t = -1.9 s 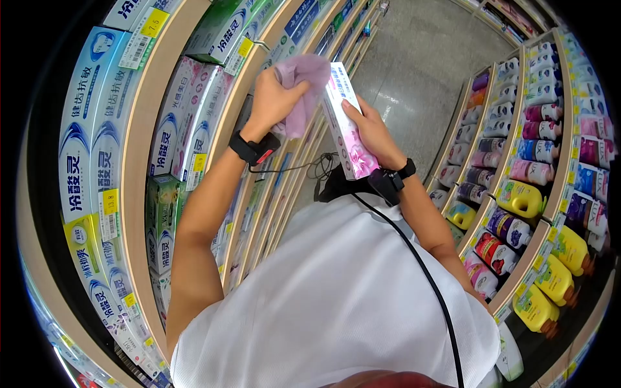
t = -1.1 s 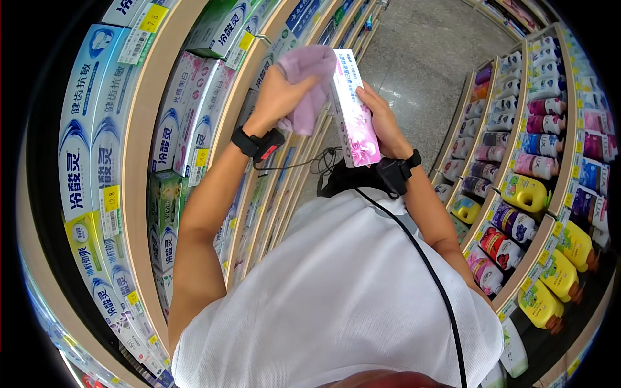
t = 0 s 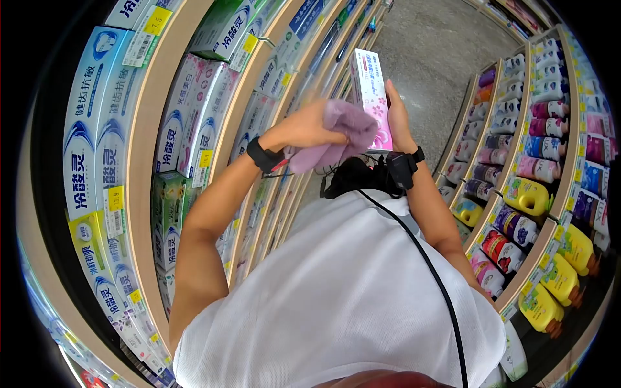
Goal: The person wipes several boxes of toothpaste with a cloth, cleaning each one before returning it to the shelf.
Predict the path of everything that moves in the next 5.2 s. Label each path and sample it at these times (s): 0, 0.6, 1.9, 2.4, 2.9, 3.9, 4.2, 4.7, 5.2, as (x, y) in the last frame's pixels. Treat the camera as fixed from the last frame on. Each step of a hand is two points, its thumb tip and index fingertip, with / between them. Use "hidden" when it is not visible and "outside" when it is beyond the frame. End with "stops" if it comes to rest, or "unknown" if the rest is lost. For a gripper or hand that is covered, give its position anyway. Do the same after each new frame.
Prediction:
purple cleaning cloth: (340, 131) (341, 134) (342, 132) (334, 113) (300, 76) (305, 76) (307, 76) (305, 75) (324, 98)
pink and white toothpaste box: (372, 101) (374, 98) (381, 96) (364, 101) (350, 116) (351, 115) (351, 111) (351, 111) (363, 111)
left hand: (344, 133)/(359, 115) (346, 142)/(360, 122) (342, 141)/(353, 122) (344, 118)/(352, 99) (307, 66)/(302, 56) (311, 67)/(309, 53) (314, 66)/(312, 52) (313, 67)/(309, 51) (338, 97)/(341, 77)
right hand: (387, 79)/(365, 78) (390, 83)/(366, 78) (388, 77)/(377, 74) (364, 84)/(361, 75) (348, 97)/(343, 86) (352, 98)/(349, 83) (354, 98)/(355, 77) (371, 89)/(358, 72) (360, 95)/(357, 80)

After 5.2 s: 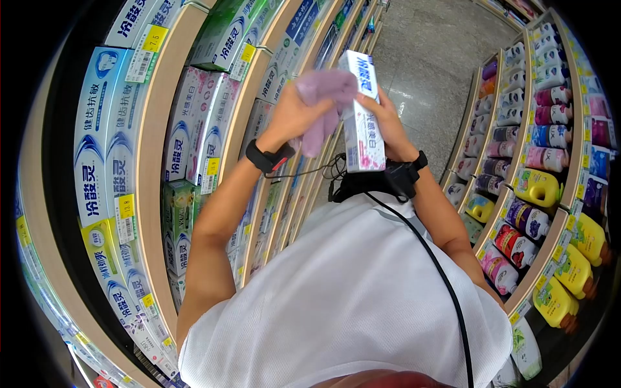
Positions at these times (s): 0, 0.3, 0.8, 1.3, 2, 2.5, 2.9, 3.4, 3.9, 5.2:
purple cleaning cloth: (322, 101) (346, 139) (302, 83) (331, 116) (330, 106) (347, 148) (351, 157) (353, 151) (327, 109) (301, 80)
pink and white toothpaste box: (362, 111) (381, 100) (353, 123) (368, 113) (371, 110) (373, 107) (369, 101) (361, 101) (359, 118) (356, 121)
left hand: (335, 99)/(337, 79) (348, 146)/(359, 129) (307, 75)/(305, 68) (338, 114)/(347, 99) (334, 103)/(329, 84) (351, 155)/(361, 137) (351, 164)/(361, 147) (351, 154)/(360, 136) (334, 106)/(335, 88) (306, 71)/(301, 58)
right hand: (357, 95)/(354, 81) (384, 81)/(376, 76) (349, 101)/(343, 88) (366, 92)/(357, 80) (384, 86)/(365, 74) (383, 87)/(373, 74) (380, 85)/(381, 70) (365, 88)/(361, 79) (365, 90)/(350, 88) (355, 103)/(346, 89)

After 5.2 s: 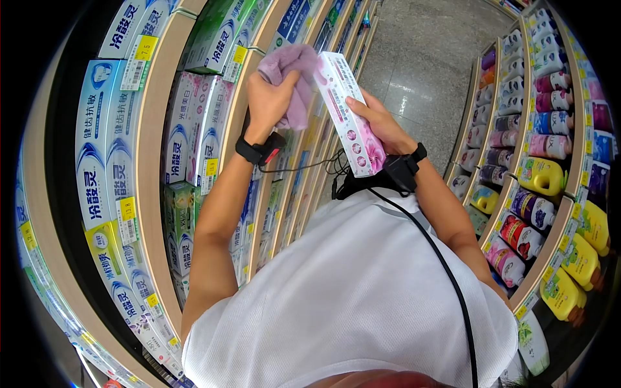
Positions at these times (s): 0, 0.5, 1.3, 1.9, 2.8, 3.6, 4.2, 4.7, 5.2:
purple cleaning cloth: (292, 78) (295, 77) (313, 86) (343, 123) (345, 137) (338, 119) (277, 67) (299, 87) (322, 131)
pink and white toothpaste box: (349, 114) (345, 123) (350, 118) (381, 100) (399, 90) (378, 80) (339, 110) (373, 91) (402, 83)
left hand: (296, 68)/(291, 56) (297, 71)/(292, 55) (313, 82)/(306, 83) (341, 122)/(351, 100) (346, 141)/(357, 124) (337, 118)/(336, 105) (274, 63)/(272, 52) (298, 84)/(307, 69) (312, 129)/(321, 119)
right hand: (347, 96)/(338, 83) (334, 110)/(331, 94) (342, 102)/(340, 87) (382, 81)/(380, 77) (416, 72)/(403, 72) (392, 64)/(384, 61) (342, 117)/(335, 82) (366, 90)/(361, 74) (419, 67)/(391, 59)

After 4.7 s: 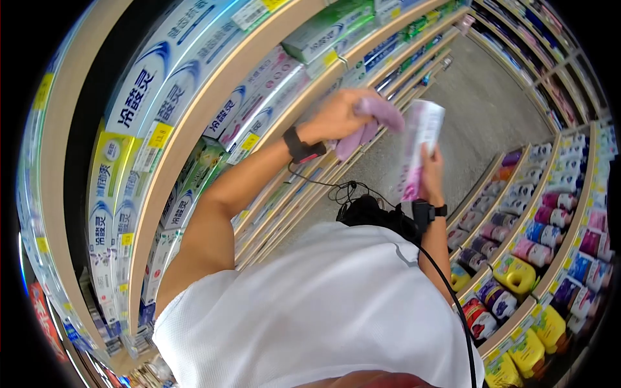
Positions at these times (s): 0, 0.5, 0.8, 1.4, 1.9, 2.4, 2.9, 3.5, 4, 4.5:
purple cleaning cloth: (369, 118) (362, 163) (358, 161) (358, 168) (359, 163) (356, 162) (359, 163) (344, 165) (350, 165) (351, 164)
pink and white toothpaste box: (418, 150) (444, 156) (438, 153) (406, 113) (252, 122) (242, 113) (242, 112) (239, 116) (253, 96) (253, 96)
left hand: (369, 115)/(383, 107) (356, 157)/(366, 152) (353, 155)/(362, 150) (352, 164)/(352, 156) (350, 156)/(355, 148) (348, 155)/(351, 151) (351, 155)/(351, 150) (349, 150)/(363, 142) (345, 162)/(347, 153) (345, 160)/(348, 151)
right hand: (414, 147)/(415, 131) (464, 150)/(445, 133) (458, 149)/(440, 129) (401, 141)/(405, 106) (276, 111)/(224, 111) (254, 108)/(217, 109) (252, 108)/(229, 104) (251, 105)/(236, 100) (323, 46)/(311, 27) (341, 36)/(329, 24)

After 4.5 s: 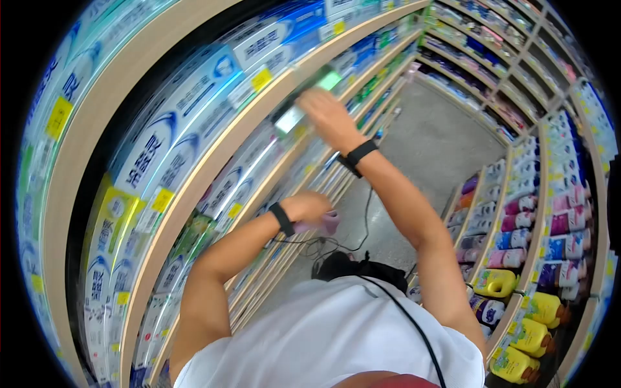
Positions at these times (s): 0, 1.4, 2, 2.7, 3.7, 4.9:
purple cleaning cloth: (323, 223) (345, 218) (340, 214) (341, 224) (341, 233) (340, 222)
green and white toothpaste box: (307, 102) (370, 211) (365, 218) (378, 214) (356, 203) (372, 206)
left hand: (318, 220)/(320, 212) (345, 216)/(352, 206) (347, 212)/(349, 202) (342, 224)/(355, 213) (341, 233)/(356, 225) (343, 222)/(357, 210)
right hand: (309, 111)/(300, 100) (382, 194)/(377, 189) (377, 203)/(365, 199) (393, 198)/(377, 194) (376, 190)/(362, 192) (381, 187)/(369, 191)

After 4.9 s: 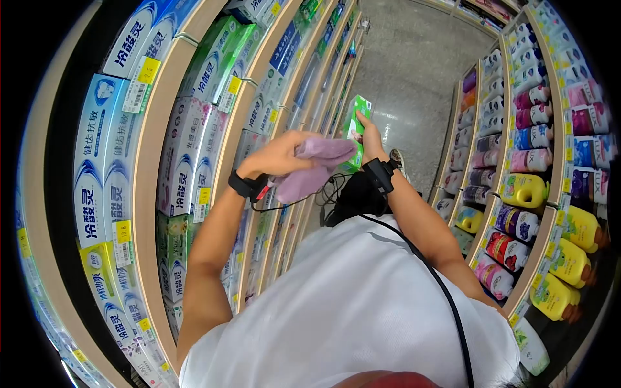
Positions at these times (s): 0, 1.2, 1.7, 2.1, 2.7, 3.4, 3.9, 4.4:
purple cleaning cloth: (312, 165) (321, 187) (300, 120) (297, 114) (313, 171) (288, 109) (295, 126) (324, 163)
green and white toothpaste box: (356, 131) (349, 128) (349, 125) (341, 133) (360, 129) (338, 152) (350, 135) (366, 121)
left hand: (316, 164)/(329, 144) (313, 185)/(329, 170) (297, 116)/(299, 100) (298, 111)/(296, 102) (309, 169)/(324, 153) (287, 110)/(289, 100) (289, 118)/(297, 108) (323, 166)/(333, 147)
right hand: (357, 107)/(344, 116) (359, 102)/(339, 108) (359, 102)/(337, 107) (350, 104)/(331, 111) (361, 106)/(348, 110) (326, 132)/(322, 142) (344, 113)/(336, 123) (386, 105)/(371, 105)

